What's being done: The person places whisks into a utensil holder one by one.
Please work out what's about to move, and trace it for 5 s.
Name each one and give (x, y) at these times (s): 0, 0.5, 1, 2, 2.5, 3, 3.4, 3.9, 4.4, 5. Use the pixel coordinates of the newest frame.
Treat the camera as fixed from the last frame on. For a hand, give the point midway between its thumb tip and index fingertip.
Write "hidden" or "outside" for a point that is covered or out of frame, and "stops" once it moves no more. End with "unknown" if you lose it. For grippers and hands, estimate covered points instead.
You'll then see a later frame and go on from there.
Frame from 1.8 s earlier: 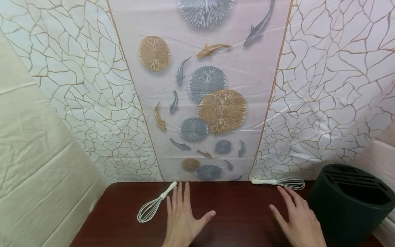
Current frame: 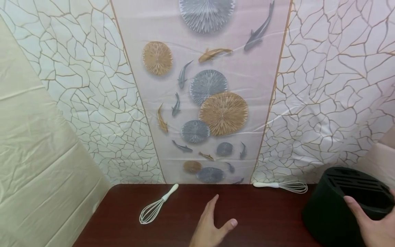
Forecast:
dark green utensil holder: (346, 207) (345, 207) (344, 208) (309, 209) (298, 210) (292, 211) (285, 212) (269, 209) (251, 205) (235, 203)
left hand: (230, 203) (242, 208) (252, 209) (278, 199) (279, 197) (277, 196) (270, 196) (253, 193) (236, 190) (222, 184)

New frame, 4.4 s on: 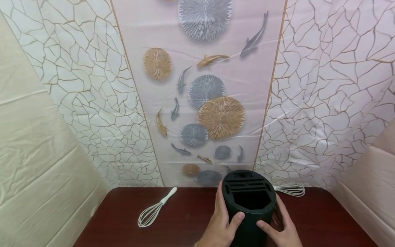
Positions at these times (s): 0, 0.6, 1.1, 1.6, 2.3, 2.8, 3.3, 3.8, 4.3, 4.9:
dark green utensil holder: (249, 207) (233, 205) (223, 202) (221, 202) (219, 198) stops
left hand: (234, 192) (220, 186) (214, 185) (212, 184) (209, 180) (208, 181) (185, 188) (152, 206) (156, 214) (153, 208)
right hand: (269, 199) (252, 195) (243, 192) (243, 190) (231, 175) stops

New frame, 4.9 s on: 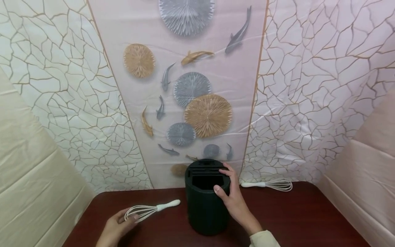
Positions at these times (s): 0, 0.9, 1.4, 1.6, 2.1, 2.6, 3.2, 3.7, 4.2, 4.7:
white whisk: (151, 209) (146, 203) (141, 206) (142, 208) (147, 212) (148, 209) (160, 204) (170, 199) (174, 188) (171, 176)
left hand: (141, 211) (134, 199) (126, 193) (127, 193) (142, 196) (145, 191) (160, 184) (172, 176) (173, 169) (171, 161)

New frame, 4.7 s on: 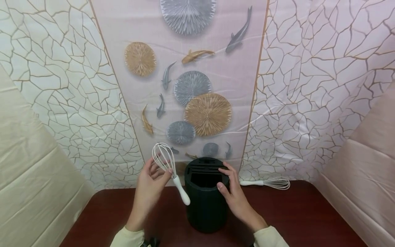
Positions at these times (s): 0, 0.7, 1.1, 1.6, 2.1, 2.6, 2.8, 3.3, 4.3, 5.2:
white whisk: (172, 173) (172, 156) (179, 158) (185, 166) (192, 170) (197, 173) (198, 175) (198, 176) stops
left hand: (171, 159) (170, 146) (176, 145) (189, 150) (198, 158) (206, 168) (207, 171) (206, 169) (205, 170) (208, 173)

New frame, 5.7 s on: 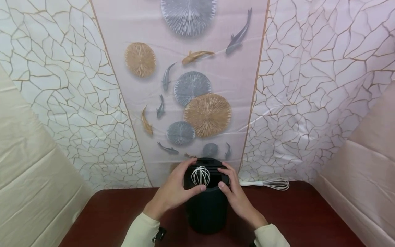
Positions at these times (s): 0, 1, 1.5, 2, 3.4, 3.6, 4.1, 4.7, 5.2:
white whisk: (265, 183) (265, 183) (265, 183) (265, 183) (266, 187) (264, 189) (261, 194) (255, 202) (249, 210)
right hand: (222, 174) (224, 173) (236, 173) (265, 169) (284, 182) (285, 188) (278, 190) (271, 206) (267, 220)

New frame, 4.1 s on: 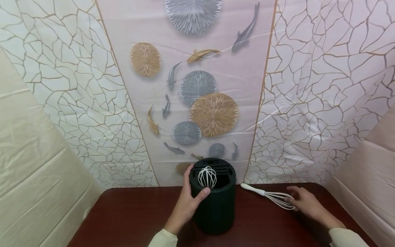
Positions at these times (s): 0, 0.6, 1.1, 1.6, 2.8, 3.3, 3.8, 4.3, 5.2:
white whisk: (269, 196) (263, 204) (256, 213) (256, 212) (256, 213) (259, 212) (261, 210) (260, 205) (260, 189)
right hand: (288, 192) (280, 208) (276, 223) (266, 207) (254, 208) (258, 206) (259, 200) (258, 195) (263, 176)

